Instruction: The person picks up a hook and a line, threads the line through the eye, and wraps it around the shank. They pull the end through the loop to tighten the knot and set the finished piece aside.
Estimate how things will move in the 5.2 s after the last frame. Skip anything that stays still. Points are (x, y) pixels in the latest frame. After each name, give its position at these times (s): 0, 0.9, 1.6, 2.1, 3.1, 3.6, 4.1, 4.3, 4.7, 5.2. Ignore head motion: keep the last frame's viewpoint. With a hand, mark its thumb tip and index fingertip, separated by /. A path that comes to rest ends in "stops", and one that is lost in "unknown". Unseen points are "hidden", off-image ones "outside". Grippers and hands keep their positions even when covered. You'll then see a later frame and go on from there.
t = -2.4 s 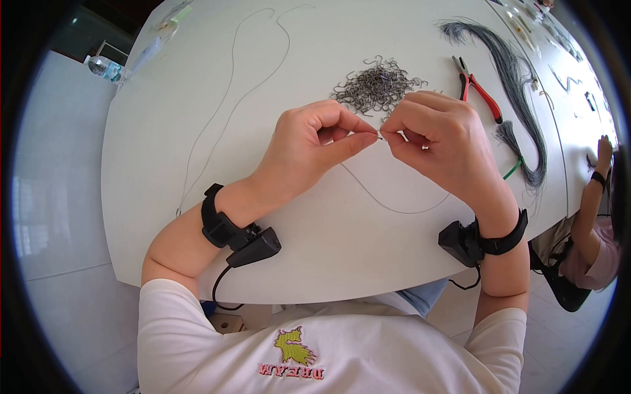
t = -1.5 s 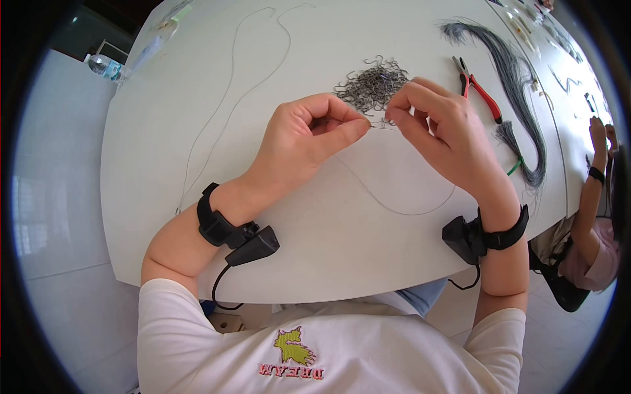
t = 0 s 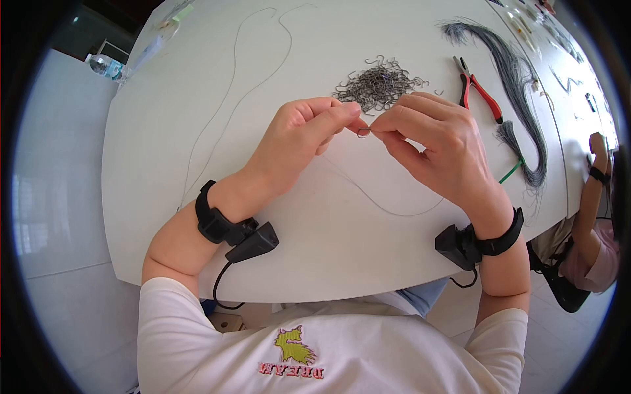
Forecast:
small metal fishing hook: (363, 132) (372, 126) (368, 123) (370, 125) (369, 126) (370, 127) (362, 113) (359, 111) (354, 106) (371, 132)
thin gray fishing line: (391, 213) (391, 208) (393, 210) (393, 211) (393, 212) (393, 212) (397, 214) (397, 214) (389, 205) (388, 198)
left hand: (354, 109)/(359, 131) (360, 127)/(357, 128) stops
right hand: (388, 134)/(392, 132) (389, 133)/(393, 128) (391, 130)/(384, 123) (391, 129)/(381, 124) (390, 131)/(382, 126) (391, 132)/(382, 127) (380, 113)/(380, 115) (377, 113)/(379, 116) (367, 129)/(377, 128) (385, 114)/(390, 116)

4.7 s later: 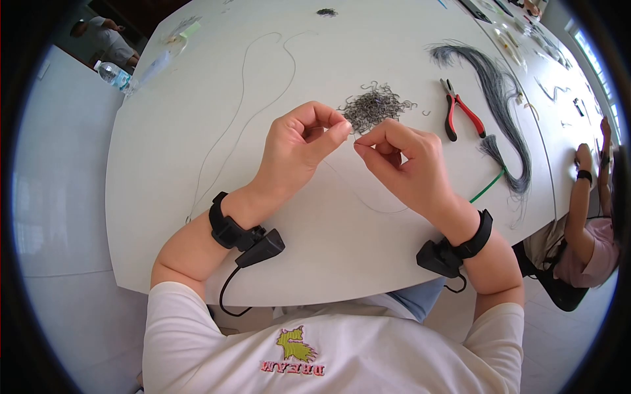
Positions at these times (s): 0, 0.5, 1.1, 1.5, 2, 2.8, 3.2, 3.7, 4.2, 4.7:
small metal fishing hook: (352, 129) (366, 151) (354, 130) (368, 149) (373, 154) (364, 138) (369, 146) (361, 136) (372, 150) (363, 136)
thin gray fishing line: (382, 212) (381, 206) (367, 204) (375, 203) (379, 203) (370, 194) stops
left hand: (344, 125)/(343, 127) (355, 149)/(348, 149) (347, 130)/(340, 131) (354, 148)/(353, 147) (355, 154)/(359, 154) (347, 137)/(347, 136) (353, 145)/(357, 146) (349, 139)/(349, 137) (355, 150)/(361, 149) (344, 139)/(352, 137)
right hand: (363, 149)/(371, 148) (377, 136)/(382, 137) (363, 156)/(368, 156) (379, 138)/(381, 134) (369, 137)/(370, 139) (386, 139)/(387, 138) (376, 133)/(375, 134) (376, 150)/(377, 148) (373, 131)/(374, 135) (375, 153)/(376, 151)

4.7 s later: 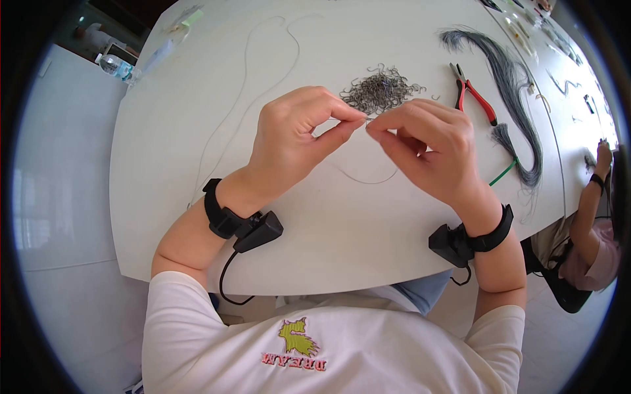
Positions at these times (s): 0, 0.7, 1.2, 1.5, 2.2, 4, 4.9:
small metal fishing hook: (367, 118) (373, 133) (363, 112) (363, 110) (360, 111) (362, 118) (367, 117)
thin gray fishing line: (371, 182) (376, 181) (376, 194) stops
left hand: (347, 121)/(355, 119) (357, 133)/(366, 132) (353, 117)/(352, 115) (355, 113)/(350, 113) (354, 111)/(348, 115) (351, 113)/(355, 115) (354, 115)/(357, 118)
right hand: (380, 135)/(380, 133) (369, 125)/(368, 132) (362, 141)/(366, 122) (369, 131)/(359, 111) (369, 120)/(362, 120) (374, 115)/(375, 127) (377, 114)/(379, 123)

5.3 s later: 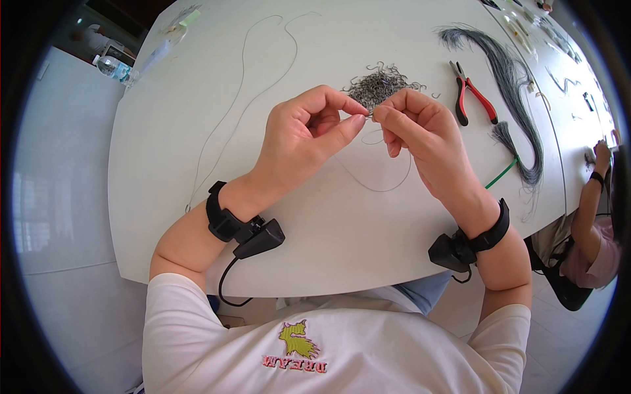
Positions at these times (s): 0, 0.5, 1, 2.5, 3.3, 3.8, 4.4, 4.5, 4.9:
small metal fishing hook: (370, 115) (368, 116) (359, 111) (381, 136) (372, 126) (383, 144) (365, 118) (367, 126) (382, 140)
thin gray fishing line: (381, 191) (380, 190) (379, 187) (384, 181) (370, 174) stops
left hand: (356, 121)/(357, 117) (357, 123)/(355, 120) (348, 116)/(345, 113) (362, 139)/(366, 136) (353, 128)/(357, 125) (361, 145)/(365, 144) (349, 120)/(352, 120) (351, 124)/(357, 122) (358, 140)/(363, 140)
right hand: (379, 112)/(379, 122) (375, 113)/(375, 124) (372, 116)/(368, 124) (376, 124)/(378, 125) (385, 123)/(389, 119) (380, 114)/(380, 111) (371, 141)/(376, 136) (378, 130)/(383, 126) (381, 115)/(381, 112)

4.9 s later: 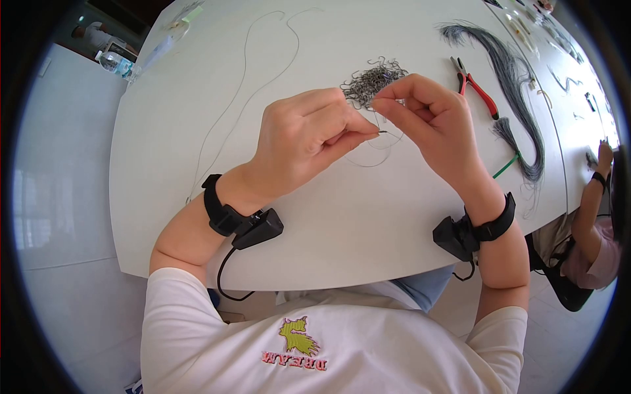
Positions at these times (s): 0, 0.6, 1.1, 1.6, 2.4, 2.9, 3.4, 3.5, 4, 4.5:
small metal fishing hook: (382, 132) (340, 71) (208, 9) (183, 4) (347, 147) (344, 149) stops
thin gray fishing line: (371, 166) (376, 181) (320, 86) (340, 109) (343, 117) (338, 112) stops
left hand: (358, 132)/(362, 131) (334, 80)/(336, 87) (206, 18)/(219, 24) (173, 25)/(199, 18) (333, 148)/(331, 142) (324, 152)/(325, 145) stops
right hand: (380, 107)/(380, 105) (364, 122)/(367, 126) (386, 139)/(392, 137) (392, 151)/(393, 150) (363, 148)/(358, 147) (353, 146)/(352, 155) (349, 145)/(352, 154) stops

